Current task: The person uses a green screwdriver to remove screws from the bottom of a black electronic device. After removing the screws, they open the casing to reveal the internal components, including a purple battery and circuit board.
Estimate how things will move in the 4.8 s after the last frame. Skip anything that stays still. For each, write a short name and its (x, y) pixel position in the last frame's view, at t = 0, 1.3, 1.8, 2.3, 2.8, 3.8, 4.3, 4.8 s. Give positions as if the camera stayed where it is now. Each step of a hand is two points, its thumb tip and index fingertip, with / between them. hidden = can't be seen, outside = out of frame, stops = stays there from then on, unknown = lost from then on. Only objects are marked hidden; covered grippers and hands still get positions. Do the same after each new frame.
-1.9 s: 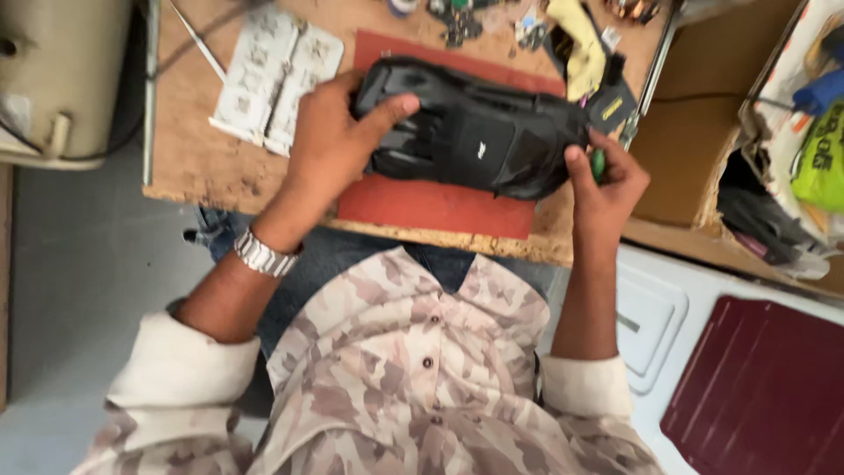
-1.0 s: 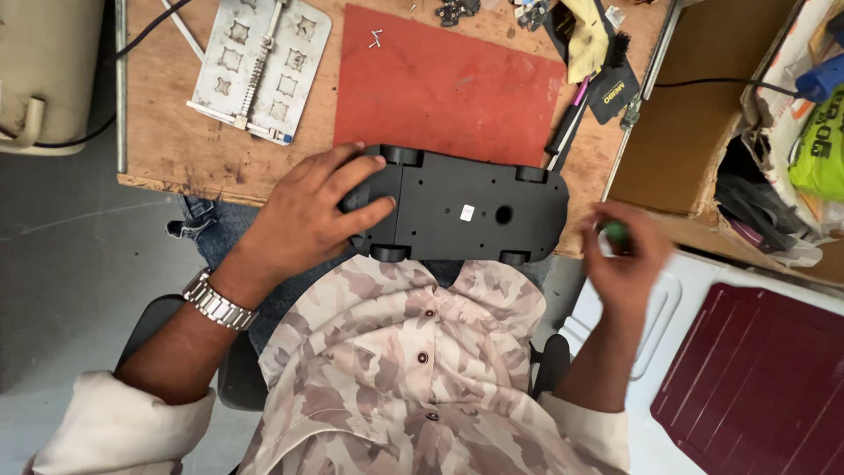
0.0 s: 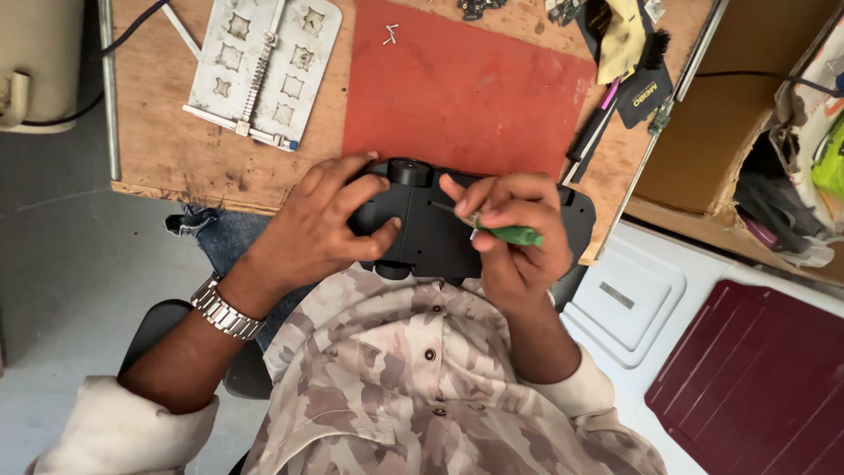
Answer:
black toy car: (464, 224) (457, 227) (458, 226) (460, 226) (459, 225) (478, 205) (484, 87) (473, 212)
green screwdriver: (494, 228) (437, 218) (437, 218) (451, 223) (459, 213) (640, 234) (650, 105) (642, 247)
left hand: (383, 229)/(398, 230) (391, 276)/(399, 192) (390, 277)/(400, 191) (393, 275)/(400, 190) (392, 277)/(401, 193) (403, 248)/(402, 165) (416, 3)/(377, 58) (364, 205)/(361, 190)
right hand: (481, 233)/(490, 217) (453, 213)/(441, 211) (448, 217)/(428, 207) (472, 218)/(440, 205) (435, 212)/(453, 173) (601, 247)/(650, 218) (600, 89)/(652, 83) (571, 235)/(643, 234)

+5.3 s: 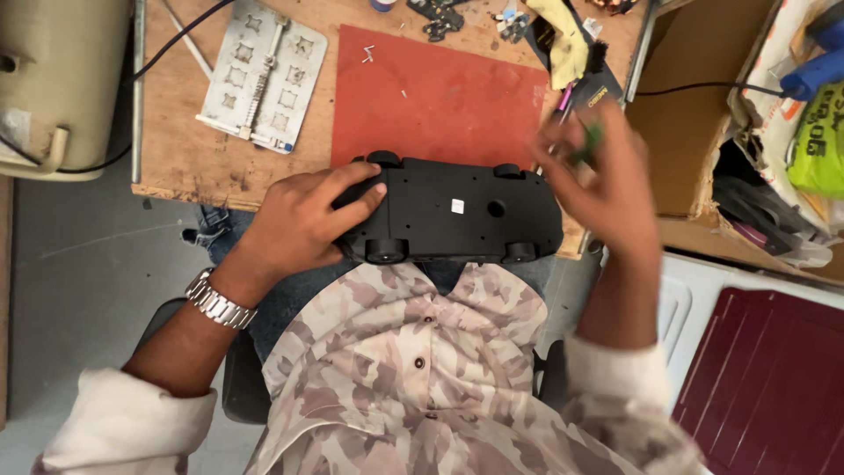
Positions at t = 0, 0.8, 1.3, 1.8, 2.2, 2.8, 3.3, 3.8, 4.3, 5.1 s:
black toy car: (448, 211) (445, 206) (441, 205) (443, 205) (443, 210) (456, 190) (501, 143) (494, 144) stops
green screwdriver: (588, 140) outside outside outside (429, 22) (582, 198) (648, 141) (481, 195) (434, 225) (431, 203)
left hand: (344, 236)/(381, 189) (339, 235)/(378, 188) (336, 231)/(379, 185) (337, 230)/(381, 184) (345, 228)/(381, 179) (369, 203)/(391, 141) (425, 220)/(400, 80) (421, 222)/(408, 97) (427, 226)/(406, 95) (425, 221)/(404, 92)
right hand: (544, 161)/(573, 137) (375, 40)/outside (401, 13)/outside (416, 18)/(413, 0) (405, 33)/(424, 24) (535, 198)/(573, 187) (620, 127)/(651, 129) (463, 203)/(502, 181) (409, 227)/(427, 204) (425, 212)/(445, 205)

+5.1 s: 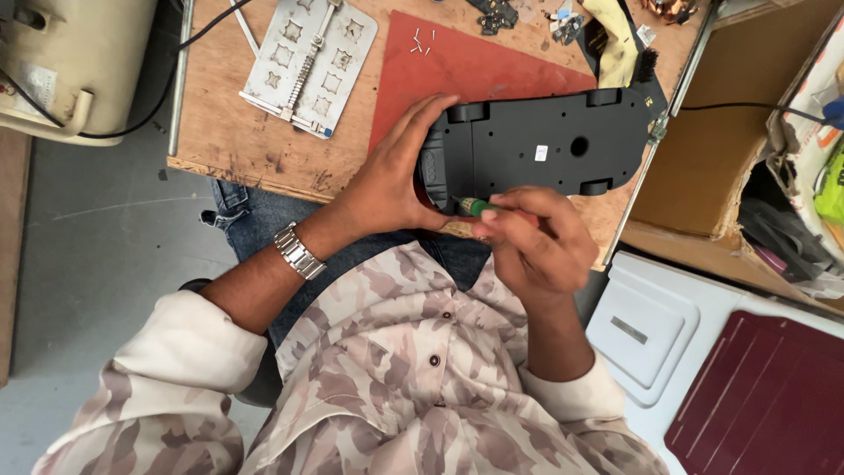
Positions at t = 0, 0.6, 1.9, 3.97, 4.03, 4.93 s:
black toy car: (534, 150) (535, 151) (537, 149) (551, 150) (548, 150) (540, 133)
green screwdriver: (475, 207) (463, 213) hidden hidden hidden (489, 196)
left hand: (459, 224)/(453, 95) (461, 226)/(454, 96) (452, 221)/(455, 96) (470, 173)/(469, 56) (459, 163)/(458, 57) (457, 209)/(455, 79)
right hand: (467, 216)/(490, 210) (442, 227)/(467, 222) (476, 227)/(472, 230) (454, 178)/(465, 163) (452, 169)/(464, 154) (495, 198)/(484, 179)

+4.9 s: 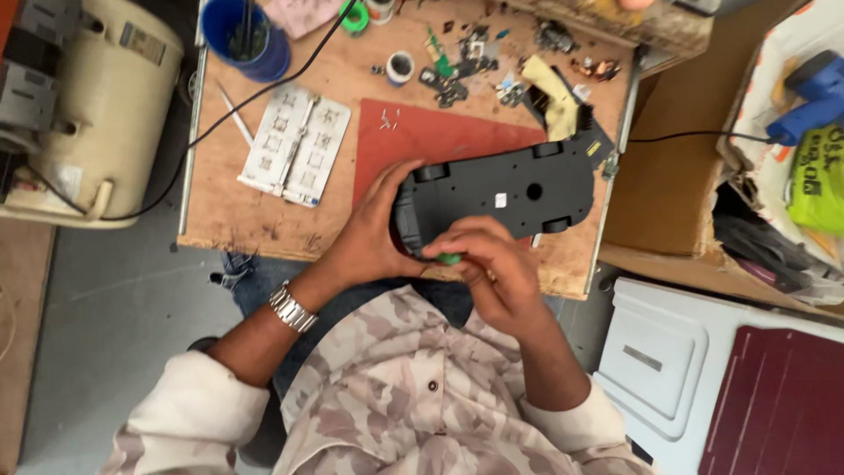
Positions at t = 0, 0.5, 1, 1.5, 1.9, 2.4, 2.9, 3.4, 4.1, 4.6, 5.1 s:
green screwdriver: (448, 256) (439, 275) (437, 250) (445, 250) (452, 249) (449, 248) (445, 246) (437, 252) (439, 246) (443, 249) (447, 243)
right hand: (456, 256)/(440, 243) (415, 279)/(427, 254) (432, 271)/(435, 260) (457, 253)/(452, 246) (463, 248)/(464, 237) (419, 271)/(417, 258) (441, 263)/(432, 253) (447, 265)/(439, 262) (450, 255)/(449, 251) (446, 261)/(444, 255) (457, 243)/(459, 242)

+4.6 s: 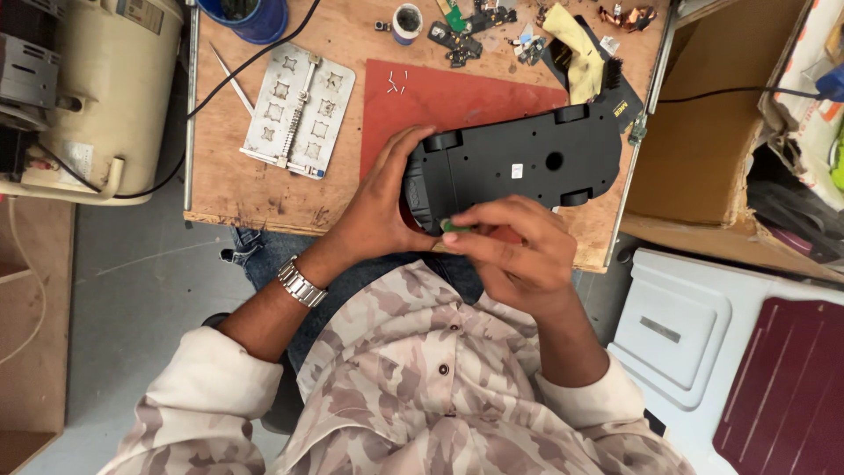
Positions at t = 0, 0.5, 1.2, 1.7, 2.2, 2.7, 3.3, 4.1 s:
green screwdriver: (451, 227) (456, 220) (458, 225) (458, 220) (455, 224) (451, 228) (473, 158) (439, 178)
right hand: (455, 239)/(452, 234) (467, 220)/(469, 220) (467, 227)/(482, 214) (462, 223)/(473, 209) (458, 236)/(438, 234) (463, 225)/(458, 215) (493, 164)/(508, 148) (468, 184)/(458, 183)

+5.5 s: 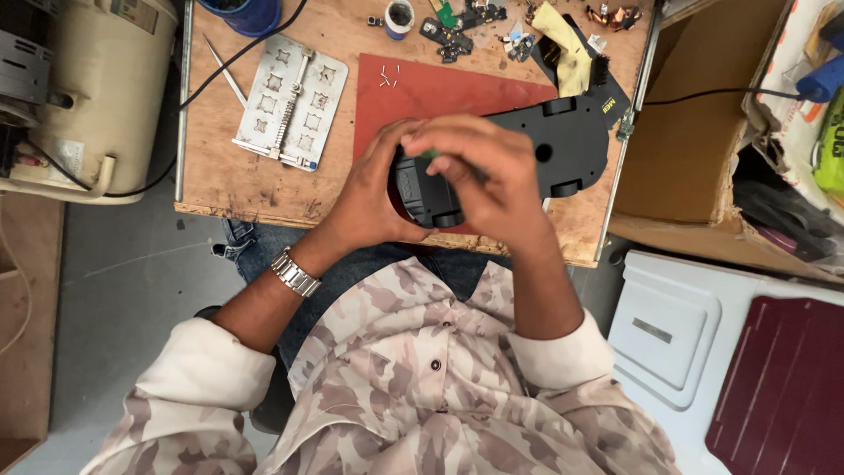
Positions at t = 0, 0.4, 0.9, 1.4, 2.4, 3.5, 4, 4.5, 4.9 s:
right hand: (433, 157)/(418, 146) (408, 153)/(412, 116) (413, 169)/(417, 145) (446, 159)/(417, 125) (440, 148)/(431, 129) (413, 176)/(423, 144) (443, 152)/(447, 122) (415, 157)/(424, 135) (437, 153)/(426, 143)

